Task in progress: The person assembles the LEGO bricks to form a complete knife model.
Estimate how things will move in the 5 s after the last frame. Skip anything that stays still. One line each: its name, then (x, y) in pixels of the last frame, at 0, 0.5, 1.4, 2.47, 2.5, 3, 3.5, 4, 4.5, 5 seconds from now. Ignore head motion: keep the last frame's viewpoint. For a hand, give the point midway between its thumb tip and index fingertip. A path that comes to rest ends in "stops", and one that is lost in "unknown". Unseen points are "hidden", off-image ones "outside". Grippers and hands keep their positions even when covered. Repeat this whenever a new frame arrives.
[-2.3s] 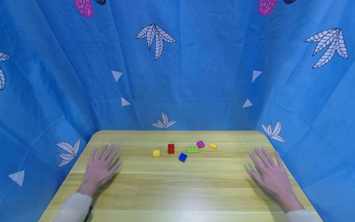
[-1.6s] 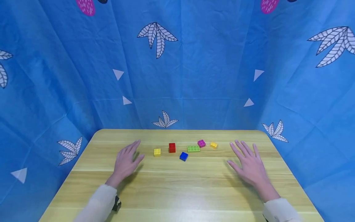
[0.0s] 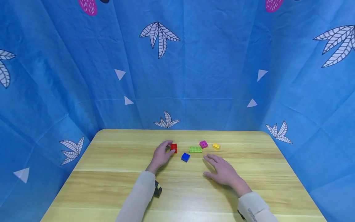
red square brick: (174, 148) (174, 148) (175, 150) (184, 181) (184, 183) (187, 198) (188, 201) stops
left hand: (175, 145) (175, 147) (177, 148) (186, 180) (186, 181) (188, 197) (190, 200) (190, 200) (188, 194) (179, 174)
right hand: (205, 163) (206, 166) (206, 166) (200, 149) (200, 149) (198, 148) (200, 148) (200, 149) (200, 149) (197, 154)

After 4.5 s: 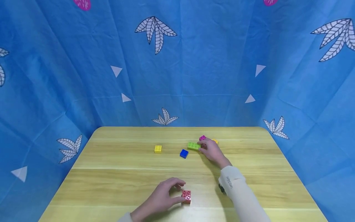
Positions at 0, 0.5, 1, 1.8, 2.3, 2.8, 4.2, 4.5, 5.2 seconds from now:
long lime green brick: (194, 146) (190, 150) (186, 162) (186, 178) (187, 188) (186, 192) stops
left hand: (187, 190) (177, 171) (177, 164) (181, 177) (182, 188) (183, 191) (185, 191) stops
right hand: (199, 146) (195, 150) (192, 162) (192, 178) (193, 188) (192, 193) stops

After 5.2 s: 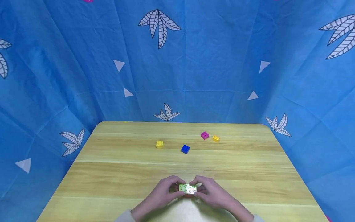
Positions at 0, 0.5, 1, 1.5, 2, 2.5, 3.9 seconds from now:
red square brick: (188, 195) (188, 195) (188, 193) (188, 187) stops
long lime green brick: (188, 189) (188, 189) (188, 187) (189, 180) stops
left hand: (186, 189) (186, 189) (186, 186) (187, 180) (187, 179) (187, 179) (168, 145)
right hand: (192, 190) (192, 190) (192, 188) (193, 181) stops

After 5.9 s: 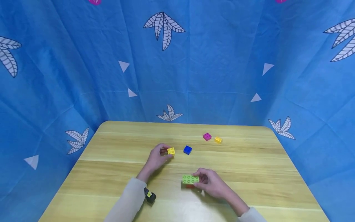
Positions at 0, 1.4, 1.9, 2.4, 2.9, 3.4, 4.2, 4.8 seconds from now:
yellow square brick: (171, 151) (186, 173) (188, 176) stops
left hand: (173, 151) (187, 173) (190, 176) (191, 177) (192, 178) (192, 178) (194, 175) (194, 176)

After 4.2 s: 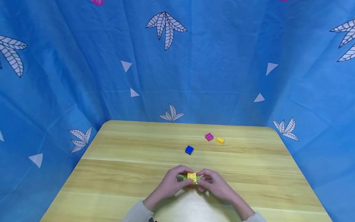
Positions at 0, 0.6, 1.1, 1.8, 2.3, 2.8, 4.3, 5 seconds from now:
right hand: (197, 178) (197, 178) (197, 177) (198, 178) (198, 178) (199, 179) (198, 179) (200, 155)

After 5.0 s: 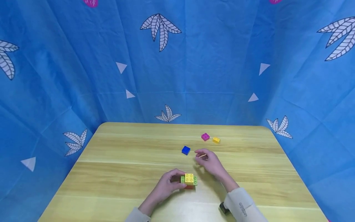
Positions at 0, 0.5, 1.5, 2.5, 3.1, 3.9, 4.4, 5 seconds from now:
blue square brick: (186, 150) (185, 150) (188, 151) (193, 161) (191, 172) (191, 175) stops
right hand: (196, 155) (186, 148) (189, 150) (192, 160) (190, 171) (190, 175) stops

